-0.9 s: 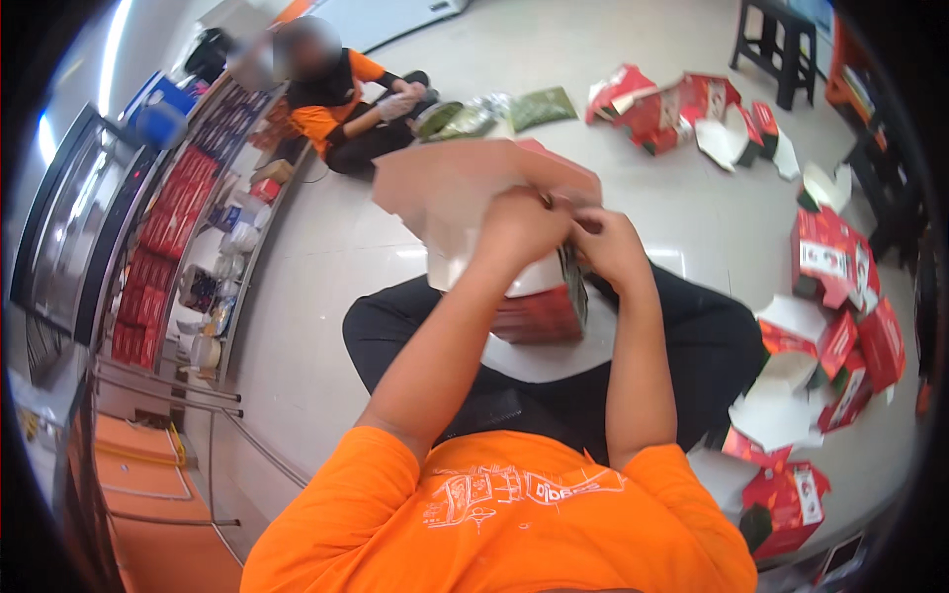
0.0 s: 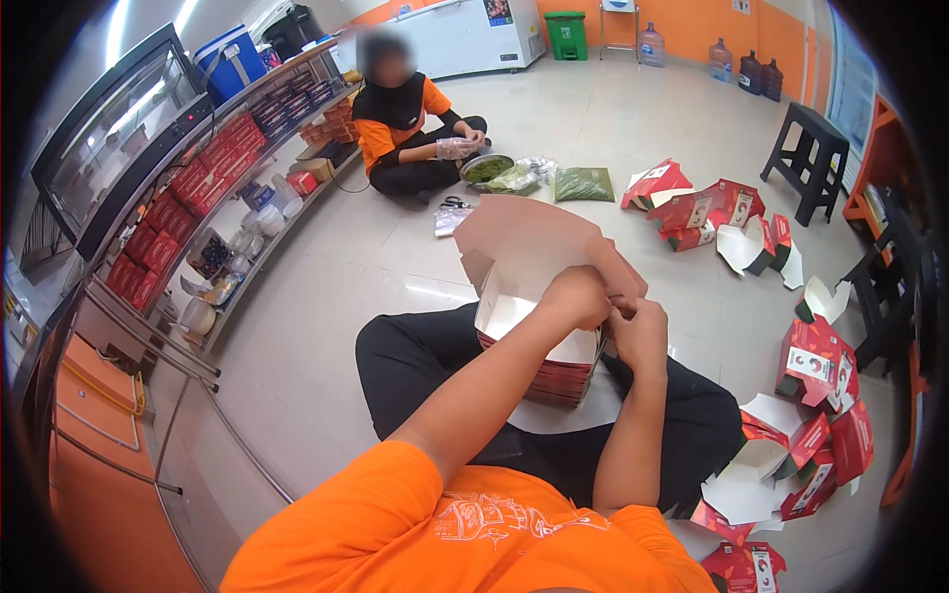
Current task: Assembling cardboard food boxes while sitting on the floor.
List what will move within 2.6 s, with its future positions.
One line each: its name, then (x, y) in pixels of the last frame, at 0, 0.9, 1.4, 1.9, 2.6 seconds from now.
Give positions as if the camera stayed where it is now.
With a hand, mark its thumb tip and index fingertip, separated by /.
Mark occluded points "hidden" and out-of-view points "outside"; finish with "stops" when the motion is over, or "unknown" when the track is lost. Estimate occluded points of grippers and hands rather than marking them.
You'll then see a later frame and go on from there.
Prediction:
open red cardboard food box with white interior: (537, 289) (551, 292) (528, 278) (514, 269) (542, 296)
red cardboard food box with white label: (819, 365) (819, 365) (819, 365) (814, 361) (811, 338)
left hand: (598, 308)/(590, 302) (499, 268)/(499, 268) (475, 266)/(471, 261) (462, 269)/(481, 268) (475, 283)/(480, 275)
right hand: (607, 302)/(610, 305) (609, 302)/(617, 300) (587, 295)/(586, 297) (788, 377)/(793, 377) (849, 338)/(857, 328)

